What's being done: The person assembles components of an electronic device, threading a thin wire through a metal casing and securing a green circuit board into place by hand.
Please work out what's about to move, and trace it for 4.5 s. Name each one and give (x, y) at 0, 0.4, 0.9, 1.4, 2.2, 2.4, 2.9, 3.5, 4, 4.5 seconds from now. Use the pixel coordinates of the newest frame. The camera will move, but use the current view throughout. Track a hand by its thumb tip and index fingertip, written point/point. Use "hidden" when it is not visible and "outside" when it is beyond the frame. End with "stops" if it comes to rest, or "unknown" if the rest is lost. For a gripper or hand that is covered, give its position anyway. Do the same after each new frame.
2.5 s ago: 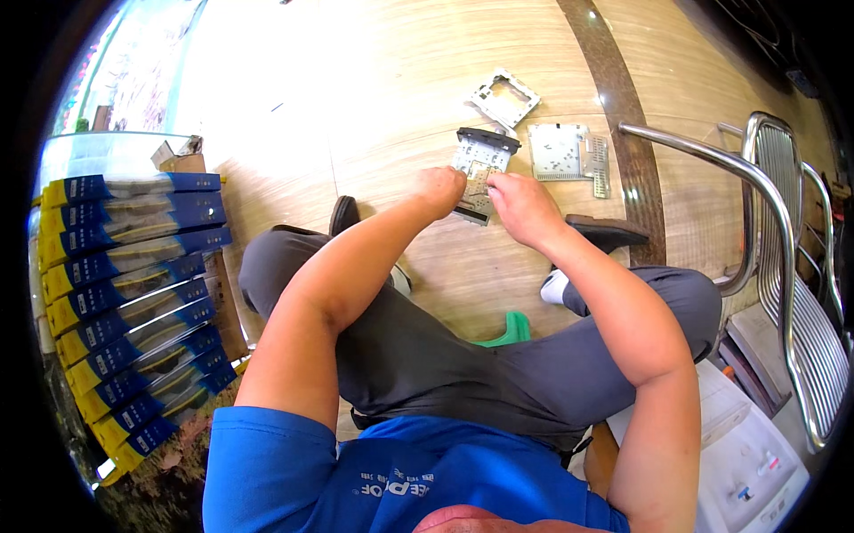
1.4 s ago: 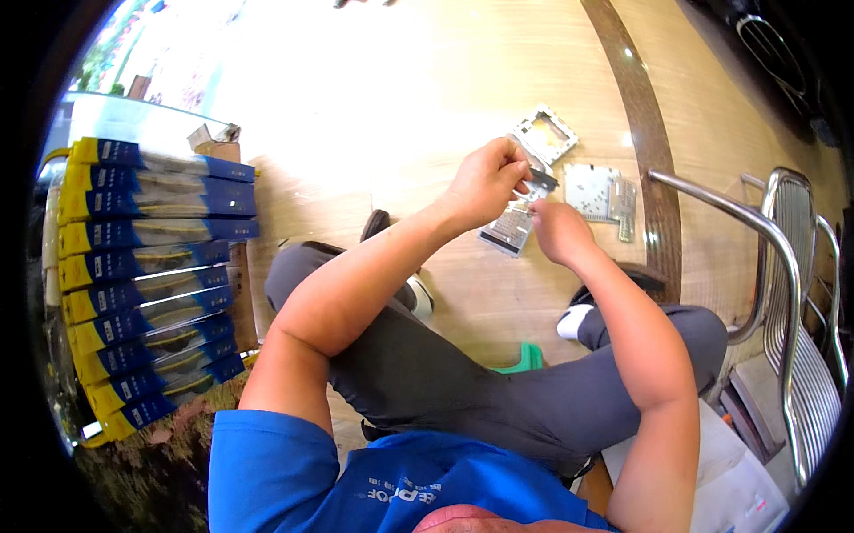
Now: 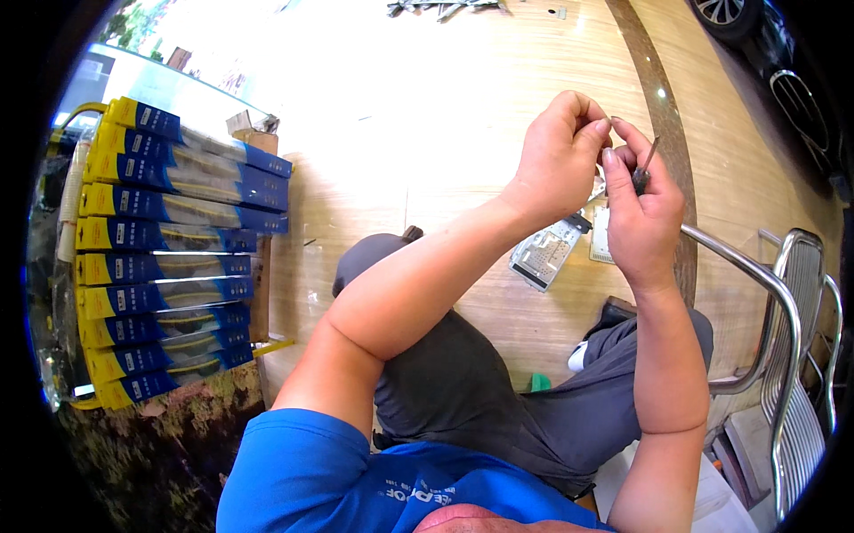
small dark-handled screwdriver: (645, 168) (638, 178) (630, 187) (611, 206) (592, 203) (595, 200) (599, 196) (585, 163) (593, 166) (601, 170)
tiny thin metal wire: (610, 120) (609, 129) (616, 137) hidden hidden hidden hidden hidden hidden hidden
left hand: (602, 124)/(603, 126) (599, 132)/(597, 134) (605, 142)/(608, 146) (606, 168)/(603, 171) (612, 179)/(616, 195) (612, 177)/(618, 194) (606, 167)/(607, 187) (579, 167)/(584, 179) (582, 169)/(593, 181) (588, 169)/(593, 180)
right hand: (608, 160)/(614, 128) (605, 166)/(612, 133) (603, 179)/(615, 141) (603, 208)/(615, 165) (594, 220)/(613, 171) (604, 219)/(618, 170) (591, 212)/(613, 165) (600, 197)/(598, 171) (603, 198)/(602, 179) (612, 196)/(610, 183)

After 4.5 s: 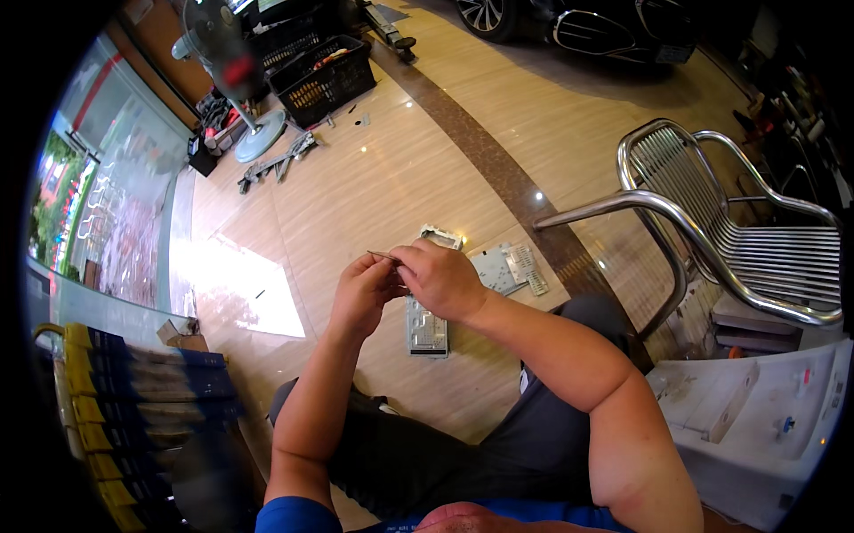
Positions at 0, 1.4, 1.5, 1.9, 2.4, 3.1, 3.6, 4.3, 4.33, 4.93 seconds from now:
small dark-handled screwdriver: (384, 256) (396, 247) (399, 247) (401, 249) (403, 250) (404, 251) (404, 251) (407, 248) stops
left hand: (384, 259)/(395, 262) (399, 252)/(411, 260) (397, 251)/(410, 260) (392, 248)/(408, 259) (399, 250)/(411, 261) (403, 252)/(413, 262) stops

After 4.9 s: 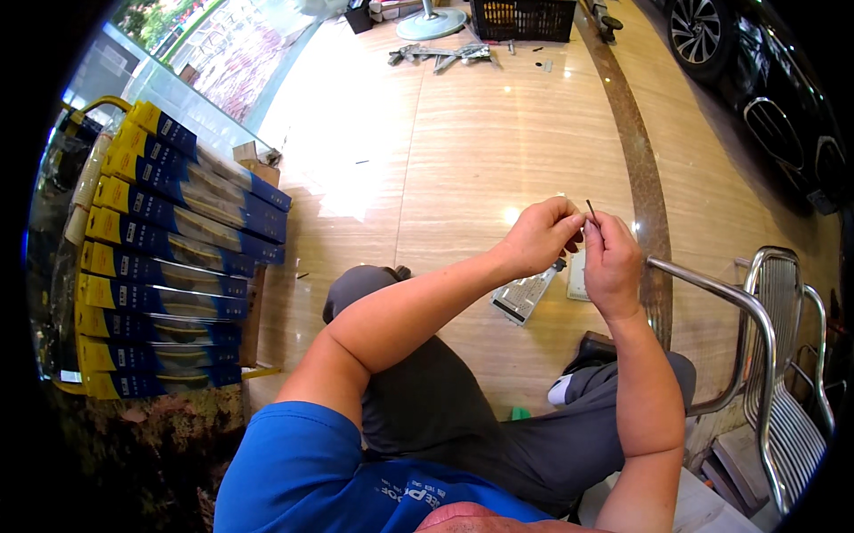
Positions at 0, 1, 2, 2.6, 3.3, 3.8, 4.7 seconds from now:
left hand: (581, 213)/(580, 228) (578, 212)/(578, 226) (579, 212)/(579, 227) (580, 213)/(580, 228) (573, 213)/(579, 223) (580, 224)/(587, 219) (570, 232)/(573, 212)
right hand: (594, 224)/(591, 214) (590, 223)/(590, 214) (590, 221)/(590, 215) (591, 222)/(591, 215) (591, 218)/(591, 218) (595, 216)/(598, 216) (593, 293)/(595, 293)

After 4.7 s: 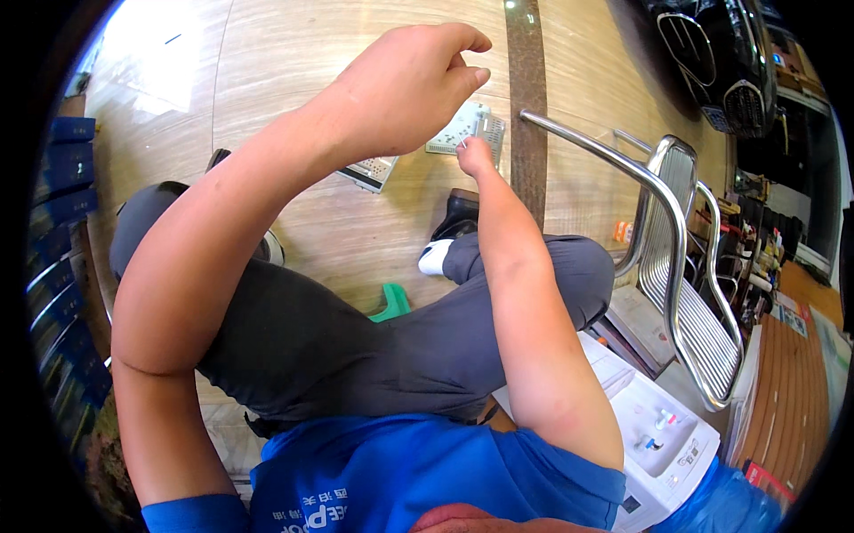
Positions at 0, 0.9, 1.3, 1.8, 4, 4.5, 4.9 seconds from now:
left hand: (473, 71)/(474, 44) (436, 114)/(445, 82) (469, 229)/(482, 209) (578, 464)/(578, 427) outside outside/(589, 526) outside/(597, 508)
right hand: (457, 147)/(459, 147) (446, 141)/(447, 143) (427, 173)/(427, 173) (365, 210)/(366, 208) unknown

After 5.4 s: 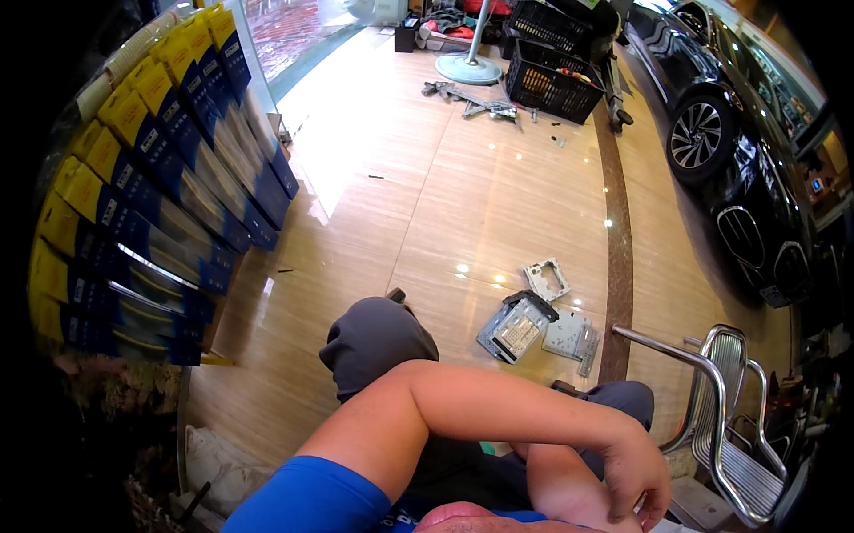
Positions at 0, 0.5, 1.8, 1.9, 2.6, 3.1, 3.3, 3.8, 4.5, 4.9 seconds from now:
left hand: outside/(637, 532) (612, 528)/(628, 527) (603, 507)/(604, 502) (619, 527)/(620, 520) outside/(636, 524) (526, 343)/(532, 334) (514, 302)/(514, 292) (499, 313)/(503, 314) (489, 356)/(483, 346) (490, 354)/(486, 344)

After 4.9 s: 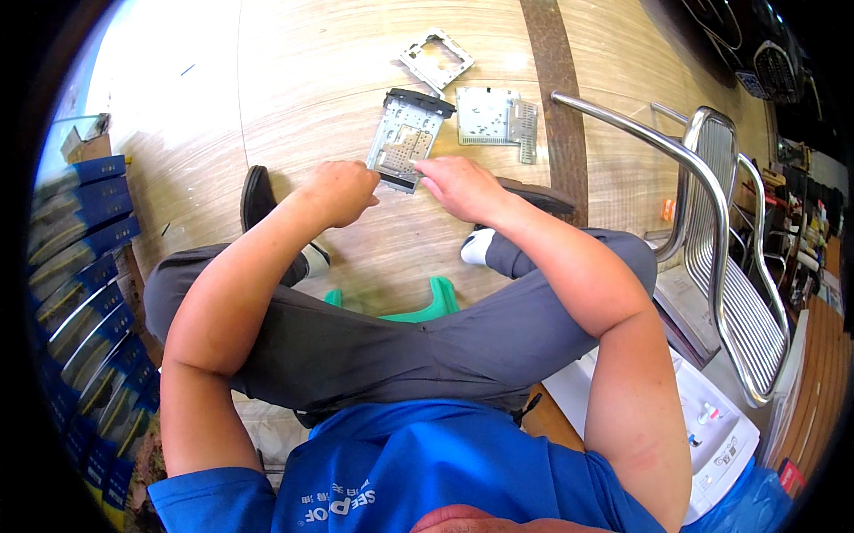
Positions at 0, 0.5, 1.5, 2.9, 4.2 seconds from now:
right hand: (426, 179)/(429, 177) (422, 182)/(423, 179) (409, 181)/(411, 173) (403, 196)/(401, 187) (408, 189)/(419, 183)

